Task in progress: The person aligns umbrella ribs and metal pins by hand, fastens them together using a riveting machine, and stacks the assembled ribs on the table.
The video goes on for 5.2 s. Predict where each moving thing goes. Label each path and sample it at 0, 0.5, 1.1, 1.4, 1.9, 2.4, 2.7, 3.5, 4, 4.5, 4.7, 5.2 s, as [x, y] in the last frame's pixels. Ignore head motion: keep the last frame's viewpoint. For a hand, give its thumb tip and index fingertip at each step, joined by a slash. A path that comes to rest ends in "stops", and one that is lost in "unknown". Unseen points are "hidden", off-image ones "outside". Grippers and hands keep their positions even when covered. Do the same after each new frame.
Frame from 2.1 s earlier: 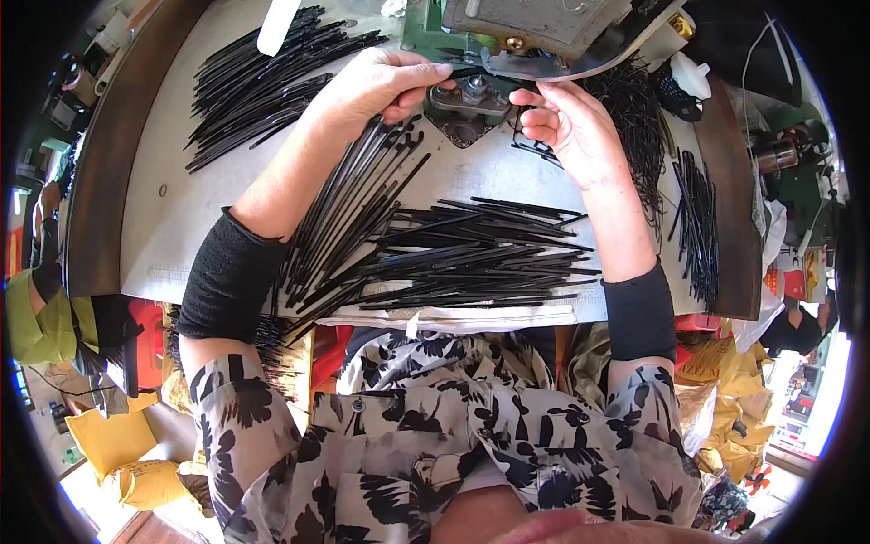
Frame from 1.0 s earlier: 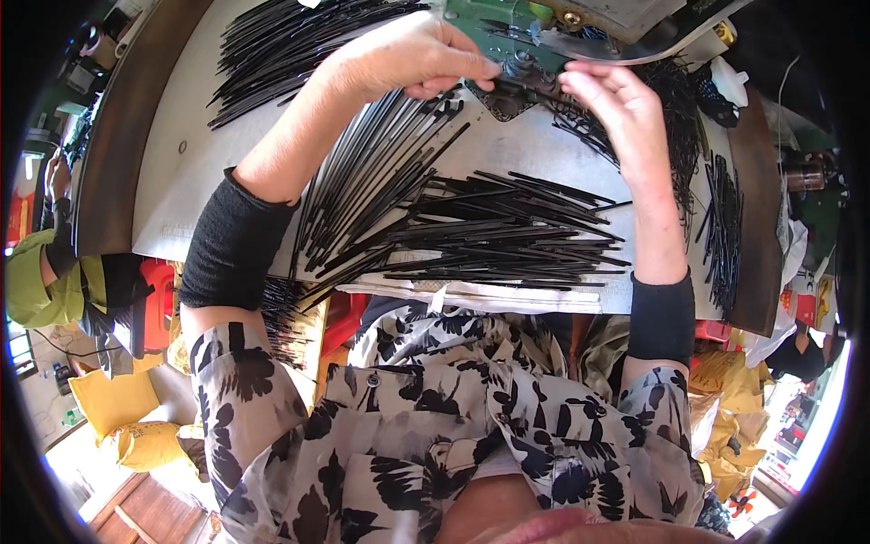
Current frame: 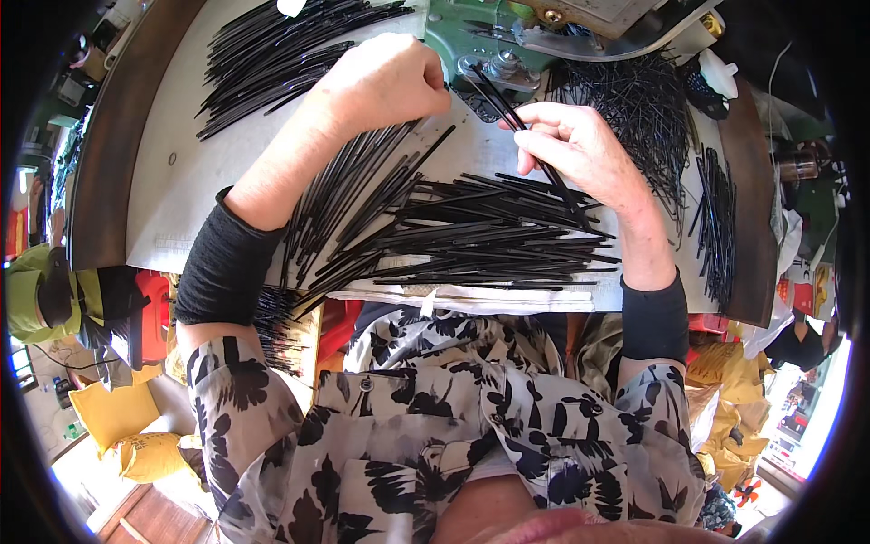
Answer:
black folding umbrella rib assembly: [533, 147] [513, 167] [517, 158] [519, 160] [530, 162] [526, 173] [525, 168] [516, 164] [527, 107] [562, 143] [602, 104] [721, 233]
thin black umbrella rib with joint tip: hidden [393, 133] [397, 133] [400, 134] [404, 134] [452, 159] [455, 155] [458, 154] hidden hidden hidden hidden
left hand: [434, 98]/[424, 87] [467, 64]/[475, 64] [495, 51]/[503, 49] [496, 52]/[503, 49] [498, 55]/[487, 71] [505, 61]/[503, 78] [507, 53]/[502, 79] [505, 56]/[500, 84] [655, 123]/[614, 265] [699, 224]/[645, 285] [689, 199]/[650, 243] [429, 153]/[414, 141]
right hand: [524, 140]/[505, 128] [509, 146]/[489, 122] [519, 125]/[501, 102] [522, 122]/[502, 103] [527, 109]/[508, 108] [520, 98]/[505, 96] [521, 90]/[506, 87] [517, 87]/[499, 90] [538, 84]/[508, 88] [558, 104]/[524, 100] [605, 124]/[572, 114] [725, 174]/[732, 162]

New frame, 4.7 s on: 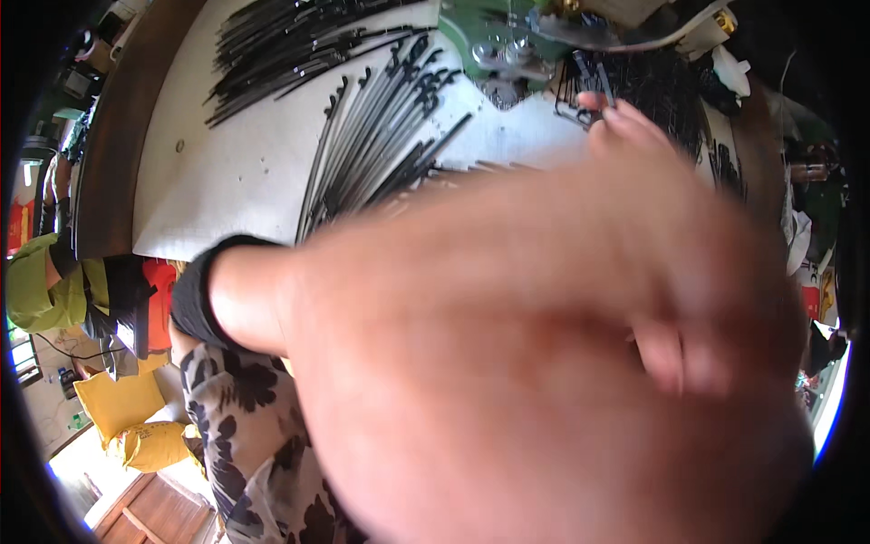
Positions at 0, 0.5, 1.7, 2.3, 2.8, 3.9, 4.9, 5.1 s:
black folding umbrella rib assembly: [605, 92] [726, 222] hidden hidden hidden hidden hidden hidden
short black umbrella strut: hidden [426, 149] [439, 118] [467, 97] [467, 91] [465, 74] [537, 119] [538, 120]
thin hooked metal wire pin: hidden hidden hidden [556, 78] [530, 98] [531, 79] [553, 63] [571, 66]
left hand: [700, 176]/[660, 226] [434, 143]/[418, 132] [461, 110]/[456, 94] [481, 86]/[481, 79] [483, 77]/[487, 73] [492, 49]/[498, 65] [482, 75]/[479, 76] [385, 45]/[382, 39]
right hand: [609, 112]/[575, 103] [728, 163]/[735, 151] [611, 127]/[620, 121] [558, 82]/[565, 80] [528, 101]/[514, 101] [531, 71]/[508, 78] [588, 61]/[564, 56] [591, 60]/[566, 54]

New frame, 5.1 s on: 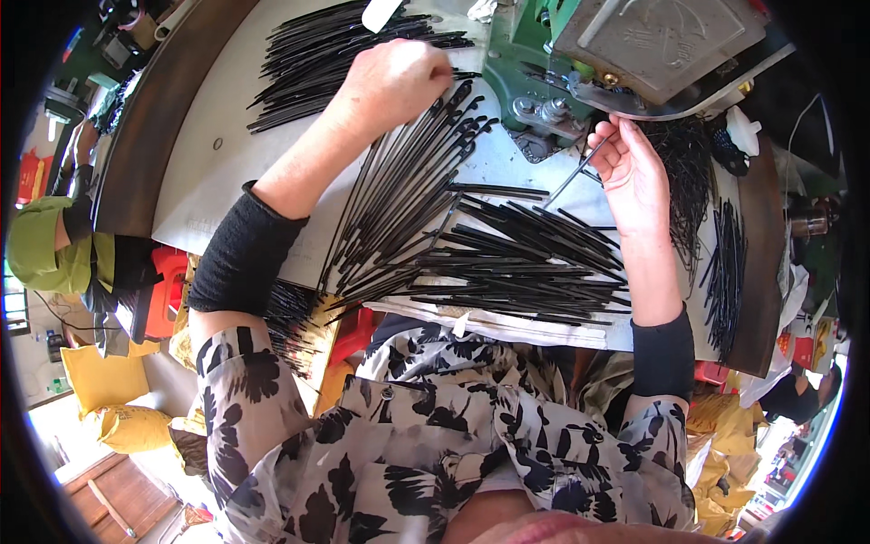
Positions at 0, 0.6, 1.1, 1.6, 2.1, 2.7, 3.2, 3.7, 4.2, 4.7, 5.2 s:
short black umbrella strut: [574, 174] [591, 203] [573, 210] [584, 210] [592, 214] hidden hidden hidden hidden hidden hidden
thin hooked metal wire pin: [612, 128] [597, 137] [564, 134] [568, 129] [568, 129] [545, 151] hidden hidden hidden hidden hidden
black folding umbrella rib assembly: [401, 84] [443, 81] [474, 128] [477, 130] [476, 142] [498, 156] [521, 154] [538, 94] [542, 95] [546, 91] [554, 153]
left hand: [447, 79]/[444, 73] [473, 75]/[467, 62] [502, 124]/[506, 108] [507, 123]/[511, 110] [520, 123]/[515, 131] [531, 153]/[517, 161] [539, 165]/[513, 178] [532, 88]/[527, 107] [536, 91]/[530, 108] [539, 87]/[527, 100] [545, 143]/[525, 154]
right hand: [630, 124]/[609, 116] [611, 126]/[589, 123] [564, 147]/[544, 152] [568, 138]/[547, 141] [570, 138]/[546, 141] [544, 174]/[530, 174] [582, 147]/[555, 140] [622, 121]/[605, 111] [624, 120]/[606, 111] [628, 119]/[608, 108] [563, 166]/[563, 148]

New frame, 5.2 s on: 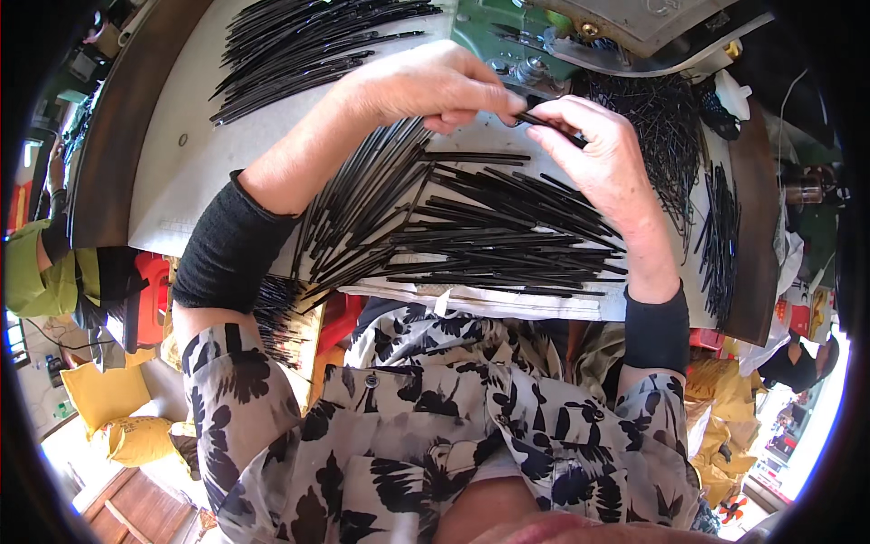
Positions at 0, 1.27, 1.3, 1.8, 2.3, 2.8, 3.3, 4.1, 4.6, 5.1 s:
black folding umbrella rib assembly: [530, 118] [531, 178] [532, 177] [533, 171] [533, 169] [548, 172] [543, 175] [552, 175] [606, 179] [721, 241]
thin black umbrella rib with joint tip: hidden [411, 147] [413, 146] [415, 153] [416, 153] [434, 140] [479, 166] [475, 163] hidden hidden
left hand: [520, 108]/[499, 121] [509, 64]/[511, 69] [509, 63]/[512, 68] [522, 65]/[527, 53] [528, 57]/[529, 52] [533, 60]/[519, 80] [539, 75]/[537, 95] [537, 70]/[528, 93] [524, 112]/[508, 112] [479, 162]/[475, 148]
right hand: [541, 132]/[541, 113] [529, 153]/[514, 130] [529, 153]/[514, 130] [536, 139]/[520, 117] [540, 132]/[523, 114] [551, 121]/[534, 116] [549, 107]/[535, 109] [550, 96]/[533, 101] [594, 134]/[568, 124] [722, 196]/[728, 184]

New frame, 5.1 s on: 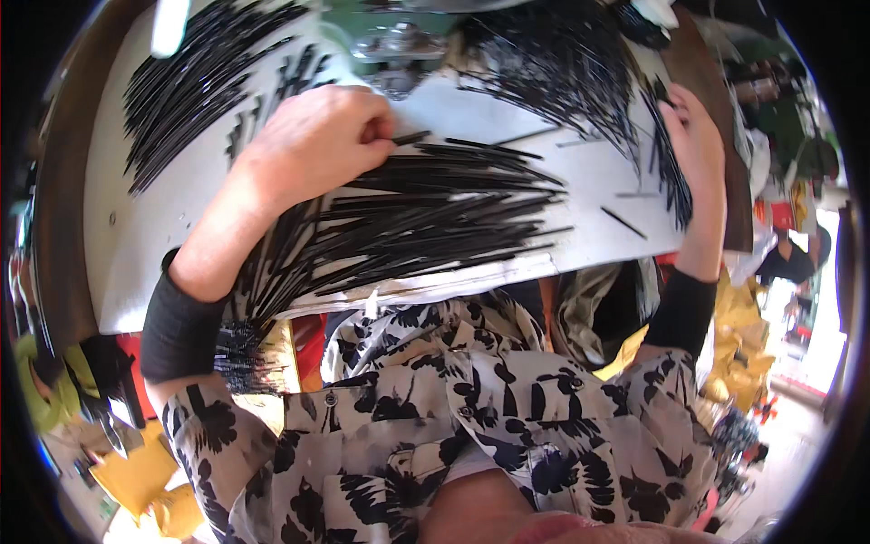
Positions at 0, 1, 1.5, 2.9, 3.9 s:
short black umbrella strut: [387, 141] [367, 110] [367, 106] [386, 96] [361, 63]
left hand: [376, 146]/[370, 134] [373, 118]/[367, 98] [384, 94]/[371, 102] [374, 88]/[405, 92] [360, 55]/[371, 54]
right hand: [664, 105]/[667, 92] [565, 154]/[556, 138] [590, 122]/[587, 116] [476, 94]/[469, 94] [482, 81]/[462, 75]

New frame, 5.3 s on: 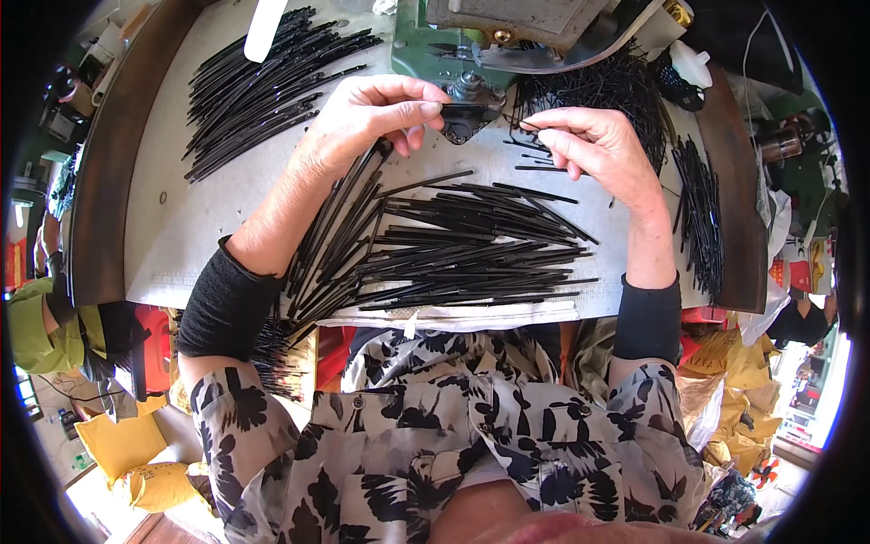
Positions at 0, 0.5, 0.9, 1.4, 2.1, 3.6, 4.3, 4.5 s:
short black umbrella strut: [438, 107] [437, 110] [446, 128] [436, 110] [438, 110] [440, 138] [444, 112] [441, 110]
thin hooked metal wire pin: [530, 126] [533, 128] [522, 133] [530, 130] [535, 126] [509, 146] [505, 119] [500, 112]
left hand: [434, 108]/[443, 105] [432, 107]/[441, 104] [444, 126]/[454, 122] [434, 112]/[443, 107] [433, 110]/[443, 107] [444, 140]/[445, 136] [451, 110]/[449, 115] [449, 104]/[444, 116]
right hand: [547, 135]/[526, 125] [550, 137]/[530, 126] [542, 143]/[525, 133] [551, 141]/[532, 130] [556, 133]/[536, 122] [525, 150]/[512, 137] [510, 129]/[499, 118] [502, 128]/[492, 114]

